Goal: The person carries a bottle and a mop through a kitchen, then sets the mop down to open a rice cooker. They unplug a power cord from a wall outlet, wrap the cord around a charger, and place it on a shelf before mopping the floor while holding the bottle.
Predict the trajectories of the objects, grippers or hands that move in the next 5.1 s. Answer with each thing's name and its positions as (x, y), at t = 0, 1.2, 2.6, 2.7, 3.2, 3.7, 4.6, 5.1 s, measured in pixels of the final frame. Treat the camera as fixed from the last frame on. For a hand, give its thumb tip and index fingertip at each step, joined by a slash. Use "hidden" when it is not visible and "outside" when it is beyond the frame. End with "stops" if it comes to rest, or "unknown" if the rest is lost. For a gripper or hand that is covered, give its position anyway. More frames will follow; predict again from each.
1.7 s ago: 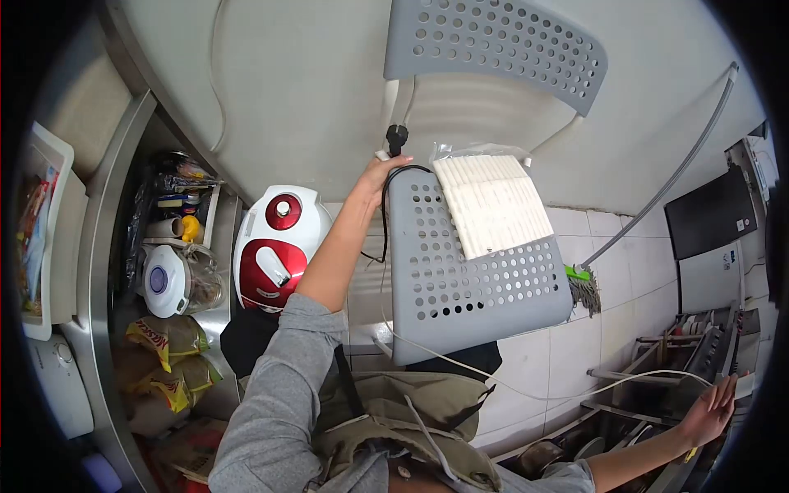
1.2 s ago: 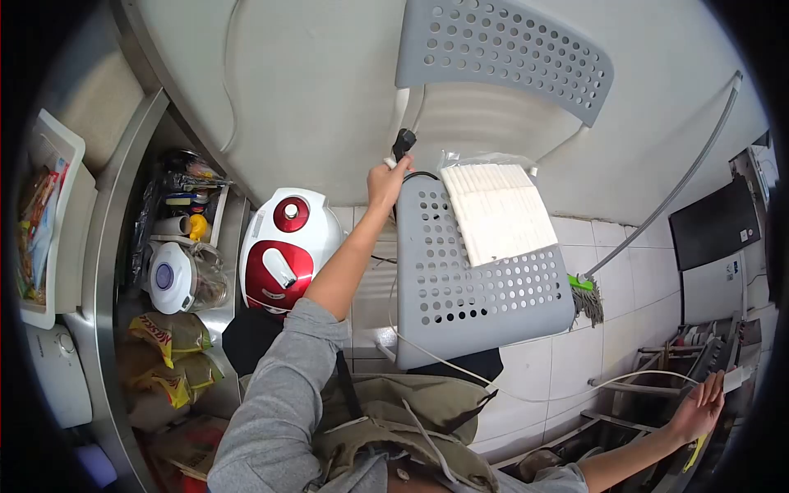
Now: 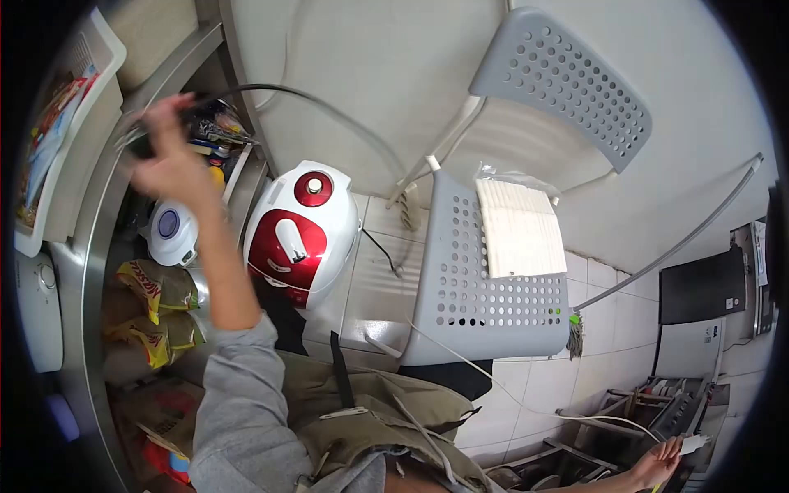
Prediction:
black power plug with cord: (142, 142) (396, 178) (372, 157) (348, 133) (270, 71) (260, 100) (246, 149) (423, 129)
white charger with cable: (692, 444) (587, 366) (520, 334) (521, 334) (518, 331) stops
cream power strip: (408, 210) (407, 208) (386, 197) (381, 191) stops
left hand: (169, 101)/(159, 100) (400, 192)/(408, 181) (385, 173)/(381, 159) (358, 144)/(366, 134) (290, 77)/(280, 78) (282, 148)/(278, 149) (250, 154)/(242, 140) (424, 134)/(430, 120)
right hand: (678, 452)/(688, 438) (577, 370)/(588, 360) (513, 336)/(527, 330) (511, 334)/(521, 328) (511, 333)/(520, 326) (513, 331)/(518, 325) stops

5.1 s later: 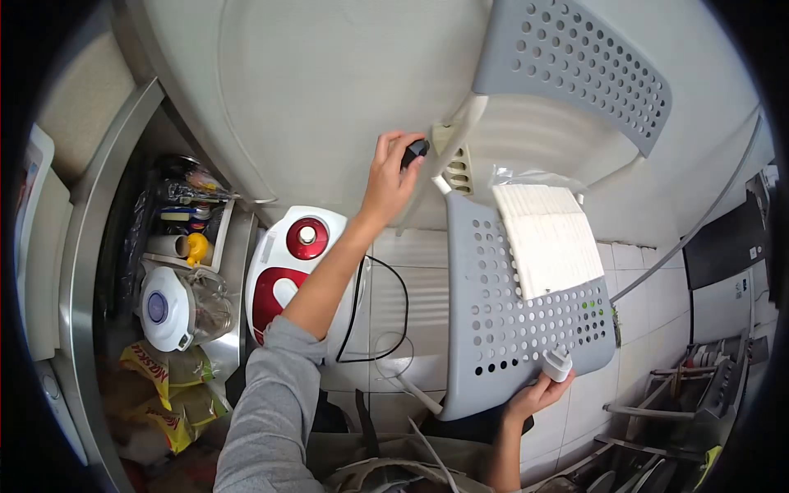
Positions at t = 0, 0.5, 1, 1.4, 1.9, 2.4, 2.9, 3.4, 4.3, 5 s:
black power plug with cord: (415, 150) (413, 128) (391, 137) (407, 149) (408, 161) (421, 157) (426, 155) (425, 154) (443, 159) (443, 159)
white charger with cable: (557, 364) (556, 365) (553, 361) (552, 363) (551, 365) (551, 365) (550, 364) (548, 363) (539, 361) (514, 369)
cream power strip: (455, 163) (453, 161) (397, 164) (429, 156) (429, 156) (429, 156) (426, 151) (433, 148) (466, 169) (466, 169)
left hand: (417, 157)/(422, 138) (426, 151)/(430, 129) (383, 151)/(403, 146) (391, 166)/(414, 167) (389, 168)/(407, 163) (403, 172)/(422, 170) (410, 167)/(425, 169) (422, 162)/(418, 139) (336, 258)/(320, 226) (433, 359)/(436, 334)
right hand: (552, 367)/(556, 361) (551, 369)/(554, 363) (548, 367)/(554, 357) (548, 367)/(551, 359) (546, 368)/(551, 360) (547, 369)/(551, 361) (546, 370)/(550, 361) (545, 367)/(550, 359) (537, 367)/(542, 356) (506, 385)/(506, 356)

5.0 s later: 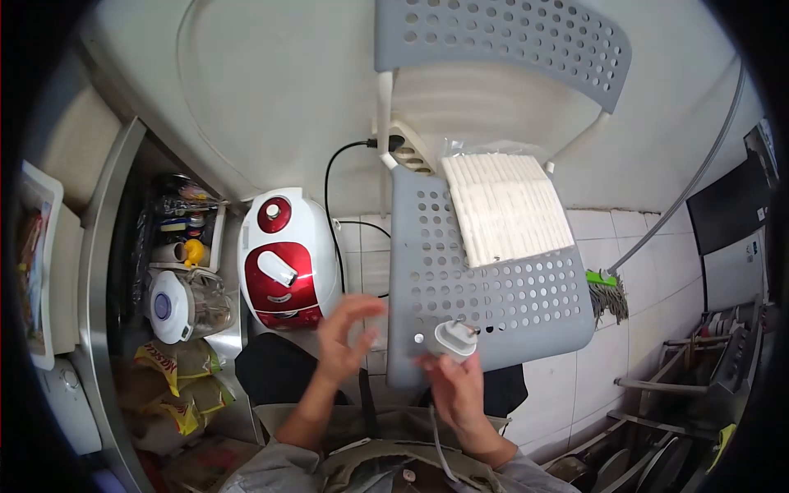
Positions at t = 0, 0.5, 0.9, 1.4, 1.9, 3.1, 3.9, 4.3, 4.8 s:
white charger with cable: (455, 340) (420, 447) hidden hidden hidden hidden hidden hidden hidden
left hand: (376, 329)/(377, 306) outside/(409, 426) unknown
right hand: (444, 356)/(448, 327) (478, 470)/(516, 376) unknown

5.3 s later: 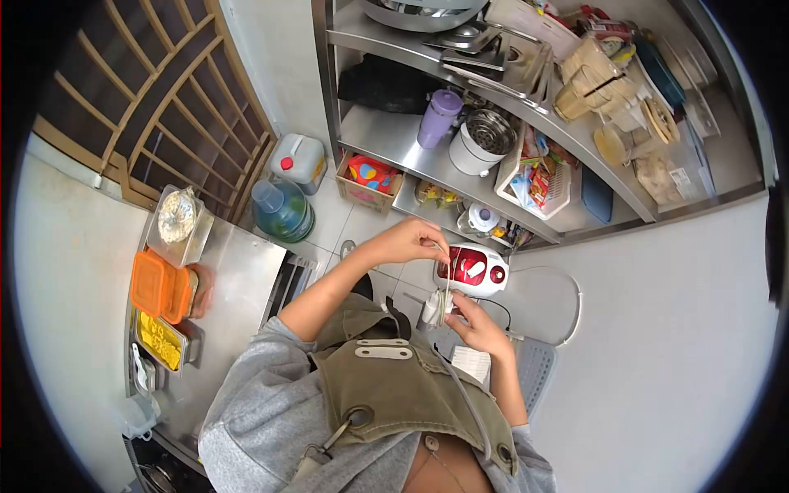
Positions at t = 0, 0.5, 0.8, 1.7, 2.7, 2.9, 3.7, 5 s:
white charger with cable: (438, 307) (387, 244) (369, 169) (359, 119) (367, 120) (366, 121) (383, 107) (358, 111)
black bag: (383, 85) (383, 85) (383, 85) (384, 93) (388, 104) (389, 102) (381, 92) (386, 95)
left hand: (446, 259)/(445, 258) (390, 216)/(388, 219) (360, 166)/(374, 167) (366, 123)/(365, 111) (373, 123)/(368, 113) (372, 125)/(367, 114) (391, 108)/(381, 101) (362, 106)/(361, 107)
right hand: (448, 316)/(444, 297) (398, 258)/(394, 252) (371, 173)/(370, 167) (382, 118)/(380, 101) (412, 109)/(419, 105) (413, 108)/(419, 106) (404, 106)/(405, 105) (420, 93)/(421, 90)

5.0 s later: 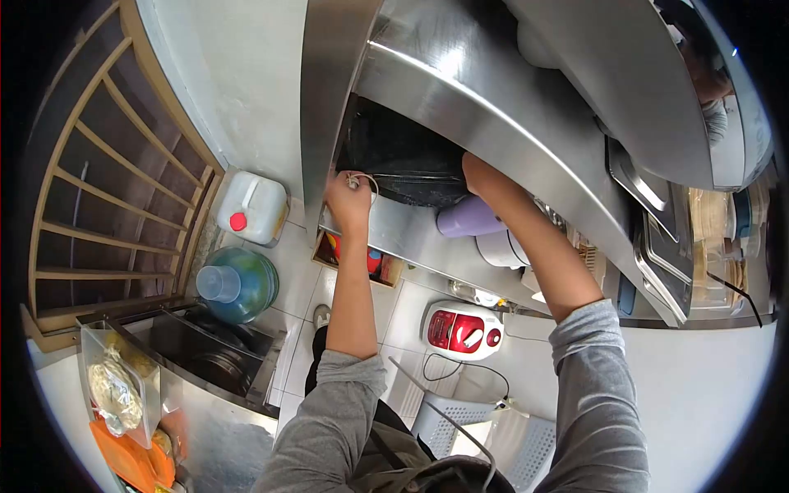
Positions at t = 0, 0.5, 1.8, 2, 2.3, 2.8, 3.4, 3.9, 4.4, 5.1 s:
white charger with cable: (356, 184) (426, 209) hidden hidden hidden hidden hidden hidden hidden hidden
black bag: (404, 158) (392, 147) (405, 169) (417, 172) (402, 169) (392, 158) (392, 158) (392, 158) (392, 158) hidden
mop with green head and gray handle: hidden hidden hidden hidden hidden hidden (372, 487) (372, 487) outside outside
left hand: (364, 177)/(361, 175) (423, 181)/(425, 177) (369, 131)/(372, 143) (379, 114)/(381, 117) (404, 107)/(400, 94) (370, 433)/(361, 418) outside outside outside outside
right hand: (474, 174)/(474, 167) (442, 151)/(445, 145) (423, 188)/(429, 186) (443, 196)/(450, 189) (391, 266)/(399, 245) (447, 407)/(447, 404) (338, 444)/(339, 438) outside outside outside

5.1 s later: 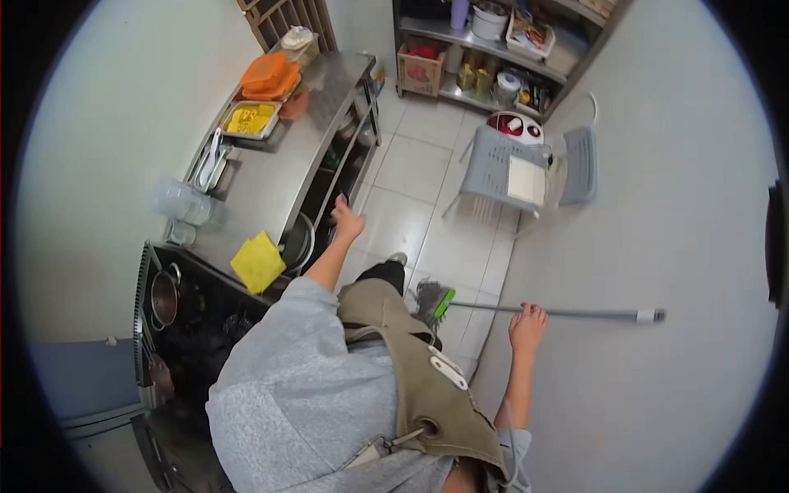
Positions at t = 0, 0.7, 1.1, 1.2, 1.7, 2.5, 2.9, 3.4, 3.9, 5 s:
mop with green head and gray handle: (443, 304) (444, 298) (444, 300) (443, 300) (444, 300) (443, 303) (444, 305) (442, 305) (460, 277) (426, 230)
green bottle with blue cap: hidden (333, 163) (345, 141) (361, 144) (407, 156) (419, 162) (425, 153) (406, 195) (414, 182) (378, 197)
left hand: (362, 216)/(338, 196) (327, 151)/(322, 162) (354, 140)/(339, 138) (368, 144)/(358, 141) (413, 142)/(413, 153) (431, 149)/(426, 160) (437, 141)/(430, 151) (417, 182)/(409, 192) (426, 168)/(419, 180) (384, 197)/(383, 192)
right hand: (517, 320)/(526, 311) (522, 316)/(537, 307) (513, 335)/(520, 340) (509, 335)/(517, 340) (499, 339)/(507, 344) (450, 354)/(450, 361) (442, 361)/(442, 368) (430, 357)/(431, 368) (426, 362)/(424, 378) (438, 339)/(438, 351)

